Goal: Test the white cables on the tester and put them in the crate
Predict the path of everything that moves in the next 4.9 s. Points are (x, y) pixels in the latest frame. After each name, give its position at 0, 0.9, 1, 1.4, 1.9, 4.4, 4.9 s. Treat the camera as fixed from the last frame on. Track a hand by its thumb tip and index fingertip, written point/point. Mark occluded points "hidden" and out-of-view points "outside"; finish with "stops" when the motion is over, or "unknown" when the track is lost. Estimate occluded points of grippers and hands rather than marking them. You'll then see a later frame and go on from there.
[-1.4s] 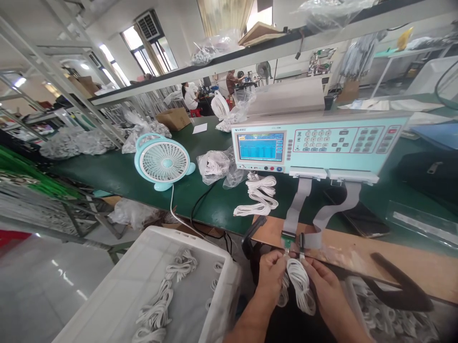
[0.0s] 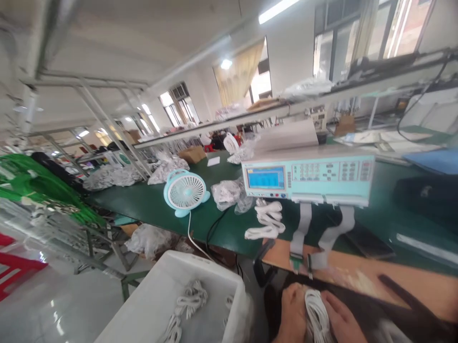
coiled white cable: hidden (346, 337) outside (317, 331) (314, 308) hidden (309, 301)
coiled white cable: hidden hidden hidden hidden hidden (228, 314) (234, 324)
left hand: (304, 280)/(305, 295) (334, 327)/(330, 321) (333, 328)/(330, 329) (310, 296)/(309, 306) (305, 285)/(303, 288) (225, 311)/(220, 308) (237, 279)/(241, 285)
right hand: (314, 293)/(319, 307) (353, 335)/(330, 315) (355, 322)/(337, 337) (331, 328)/(320, 329) (311, 281)/(313, 295) unknown

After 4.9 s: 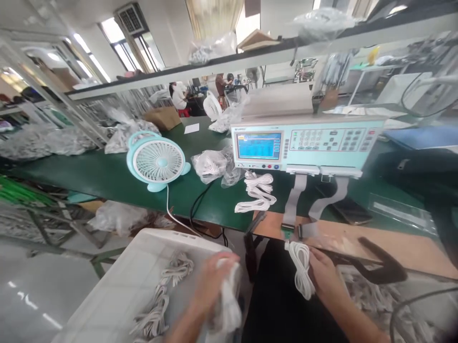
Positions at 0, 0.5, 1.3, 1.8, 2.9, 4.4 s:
coiled white cable: (302, 269) (318, 299) hidden hidden hidden hidden
coiled white cable: (229, 300) (266, 313) (342, 337) (325, 313) (318, 328) (304, 272)
coiled white cable: (217, 310) (254, 310) (316, 312) (301, 310) outside (285, 292)
right hand: (299, 250)/(299, 250) (315, 275)/(319, 287) (341, 317)/(331, 319) (335, 301)/(336, 312) unknown

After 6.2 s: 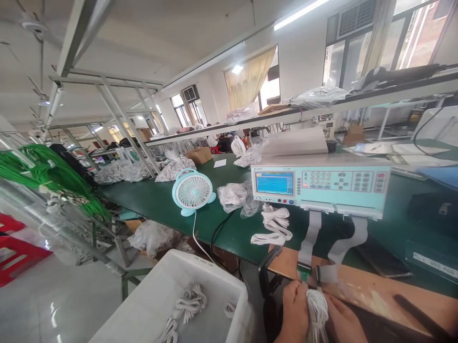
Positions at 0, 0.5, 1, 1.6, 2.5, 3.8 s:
coiled white cable: hidden hidden outside outside (330, 342) (314, 312)
right hand: (318, 294)/(320, 299) (315, 296)/(321, 310) unknown

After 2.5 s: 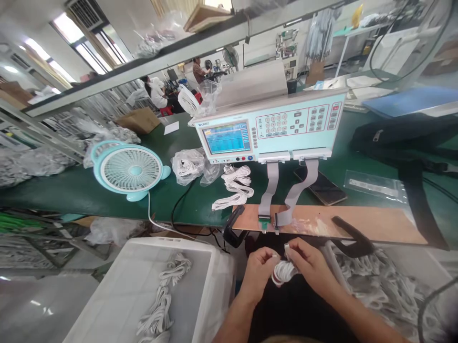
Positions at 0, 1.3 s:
coiled white cable: (283, 272) (272, 254)
left hand: (279, 258)/(279, 261) (264, 237)/(270, 247)
right hand: (287, 249)/(289, 257) (274, 236)/(276, 243)

